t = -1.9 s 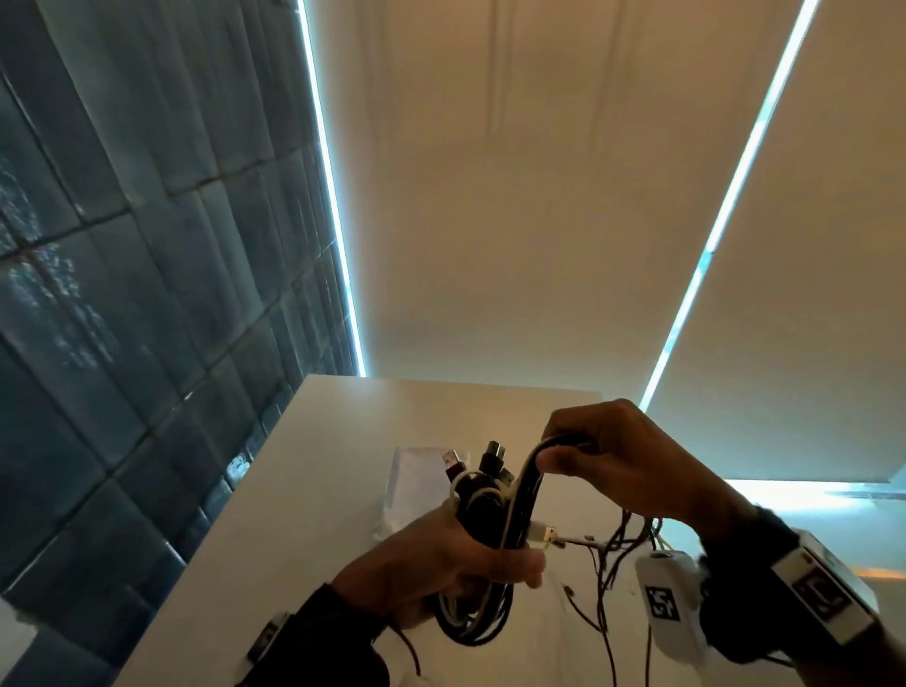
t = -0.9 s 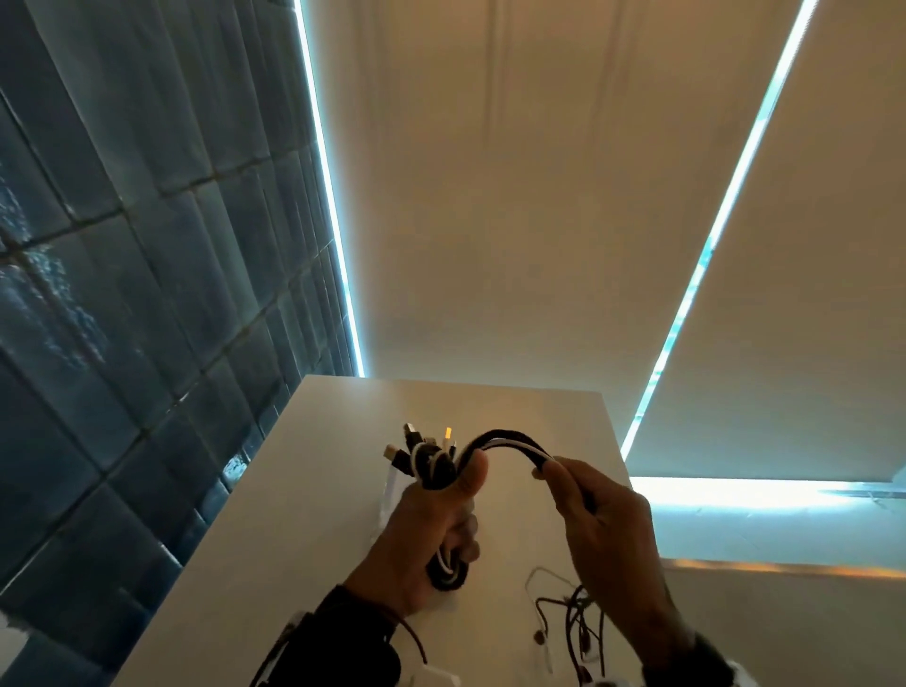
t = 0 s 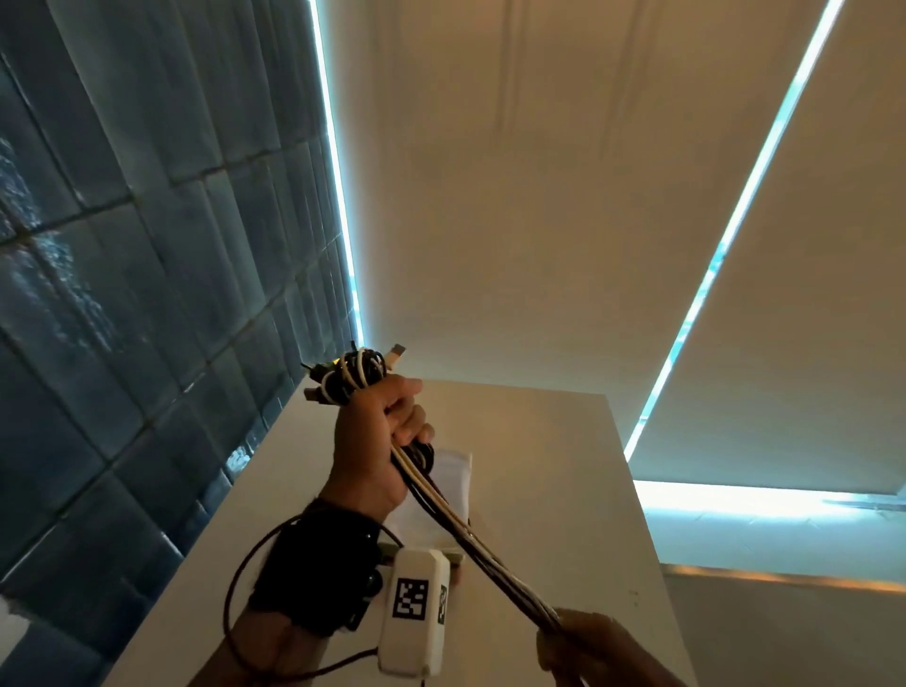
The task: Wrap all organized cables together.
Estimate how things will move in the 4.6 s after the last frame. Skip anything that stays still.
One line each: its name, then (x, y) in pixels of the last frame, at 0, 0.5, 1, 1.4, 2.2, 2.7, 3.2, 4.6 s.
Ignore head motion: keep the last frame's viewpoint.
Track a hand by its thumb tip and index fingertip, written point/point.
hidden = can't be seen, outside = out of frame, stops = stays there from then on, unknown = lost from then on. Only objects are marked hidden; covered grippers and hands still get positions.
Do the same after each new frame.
bundle of black and white cables: (382, 418) (442, 423) (374, 446) (445, 512) (487, 557) (446, 527) (458, 516) (414, 456)
left hand: (418, 383)/(385, 403) (475, 374)/(468, 397) (419, 391)/(403, 414) (501, 503)/(507, 500) (533, 574)/(541, 571) (506, 492)/(489, 513) (501, 463)/(485, 499) (443, 418)/(425, 416)
right hand: (544, 645)/(540, 661) (469, 514)/(466, 542) (555, 568)/(577, 617) (575, 486)/(589, 497) (538, 462)/(551, 470) (571, 467)/(565, 502) (518, 466)/(512, 434) (433, 559)/(430, 577)

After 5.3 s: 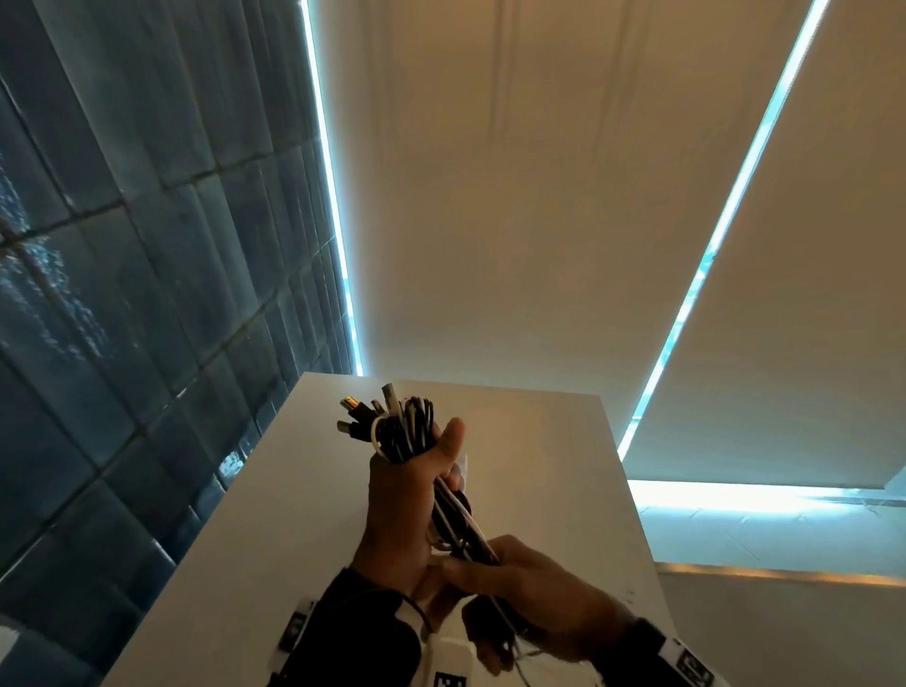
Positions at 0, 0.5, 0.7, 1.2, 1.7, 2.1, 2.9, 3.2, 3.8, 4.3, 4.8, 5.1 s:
bundle of black and white cables: (428, 470) (449, 543) (466, 574) (436, 571) (435, 547) (448, 511) (401, 432) (399, 439) (414, 486) (450, 529) (448, 560) (402, 501)
left hand: (463, 429)/(447, 443) (505, 549)/(501, 528) (523, 580)/(532, 542) (479, 594)/(492, 572) (494, 510)/(479, 514) (481, 454)/(503, 474) (423, 393)/(418, 399) (412, 393)/(414, 400) (452, 465)/(450, 472) (497, 518)/(503, 513) (498, 548)/(502, 536) (438, 471)/(436, 471)
right hand: (445, 558)/(424, 595) (508, 579)/(499, 591) (515, 591)/(497, 571) (544, 523)/(540, 529) (545, 459)/(533, 479) (458, 494)/(450, 494) (467, 515)/(445, 490) (462, 513)/(436, 571) (495, 503)/(518, 539) (495, 485)/(503, 476) (506, 459)/(516, 448) (542, 425)/(526, 453)

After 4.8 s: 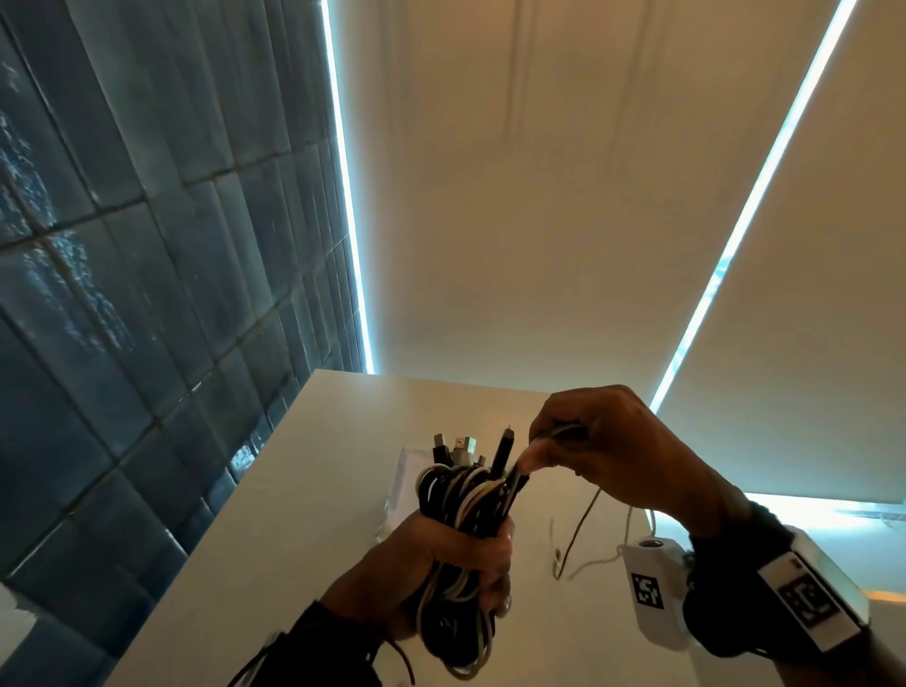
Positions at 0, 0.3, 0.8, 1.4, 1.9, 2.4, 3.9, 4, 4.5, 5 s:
bundle of black and white cables: (462, 559) (416, 499) (446, 497) (387, 447) (419, 451) (425, 483) (471, 538) (458, 524) (435, 508) (378, 459)
left hand: (512, 549)/(516, 538) (454, 470)/(450, 470) (472, 450)/(482, 468) (411, 410)/(399, 422) (454, 429)/(448, 419) (465, 460)/(456, 448) (526, 519)/(510, 520) (502, 488)/(486, 504) (467, 467)/(487, 467) (405, 429)/(394, 429)
right hand: (521, 460)/(531, 449) (557, 428)/(540, 454) (454, 484)/(442, 487) (475, 569)/(461, 584) (480, 479)/(434, 546) (469, 556)/(472, 595) (494, 402)/(504, 426) (485, 426)/(482, 439) (440, 521)/(435, 484) (480, 552)/(451, 545)

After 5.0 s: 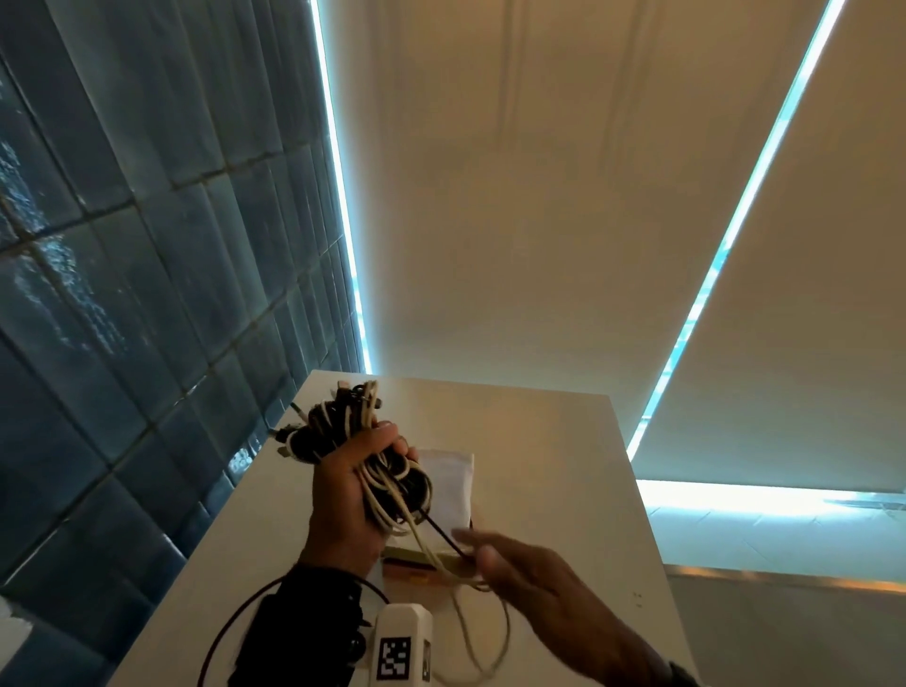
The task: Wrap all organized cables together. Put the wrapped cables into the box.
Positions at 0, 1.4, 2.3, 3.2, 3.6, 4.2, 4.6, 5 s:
bundle of black and white cables: (368, 460) (435, 561) (437, 520) (434, 585) (335, 616) (313, 629) (330, 625) (385, 675)
red-brown box drawer: (420, 574) (420, 574) (420, 574) (420, 574) (420, 574) (416, 574) (417, 606) (406, 576)
left hand: (396, 430)/(384, 430) (479, 563)/(495, 536) (486, 517)/(475, 477) unknown
right hand: (472, 552)/(443, 545) (506, 501)/(505, 515) (466, 470)/(464, 460) (390, 577)/(402, 505) (411, 565)/(403, 581) (415, 597)/(412, 595) (399, 677)/(394, 682) (413, 571)/(377, 605)

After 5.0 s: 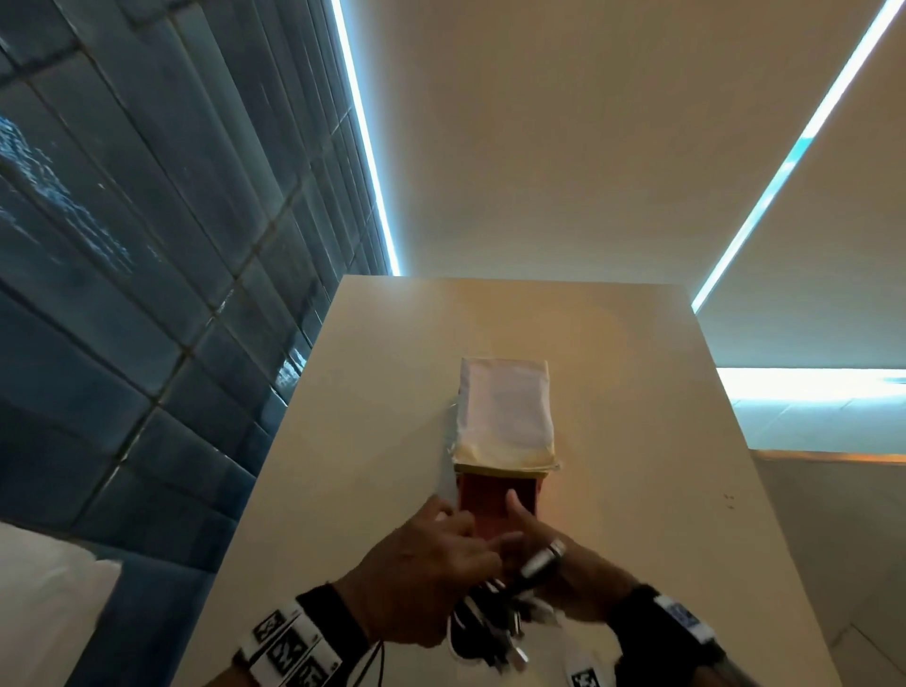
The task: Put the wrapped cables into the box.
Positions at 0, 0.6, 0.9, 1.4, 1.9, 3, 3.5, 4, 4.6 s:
bundle of black and white cables: (491, 606) (512, 570) (496, 531) (486, 518) (484, 514) (496, 516) stops
left hand: (455, 603)/(493, 574) (483, 565)/(514, 522) (447, 536)/(430, 506) (461, 538)/(461, 549) (465, 541)/(456, 495) (488, 558)/(474, 531) (471, 553)/(465, 541) (488, 541)/(472, 533) (483, 544)/(473, 528)
right hand: (505, 500)/(469, 534) (483, 572)/(478, 581) (482, 527)/(476, 541) (466, 512)/(471, 509) (491, 500)/(496, 504) (524, 521)/(527, 517) (520, 550)/(522, 539) (523, 538)/(521, 548) (521, 543)/(522, 547)

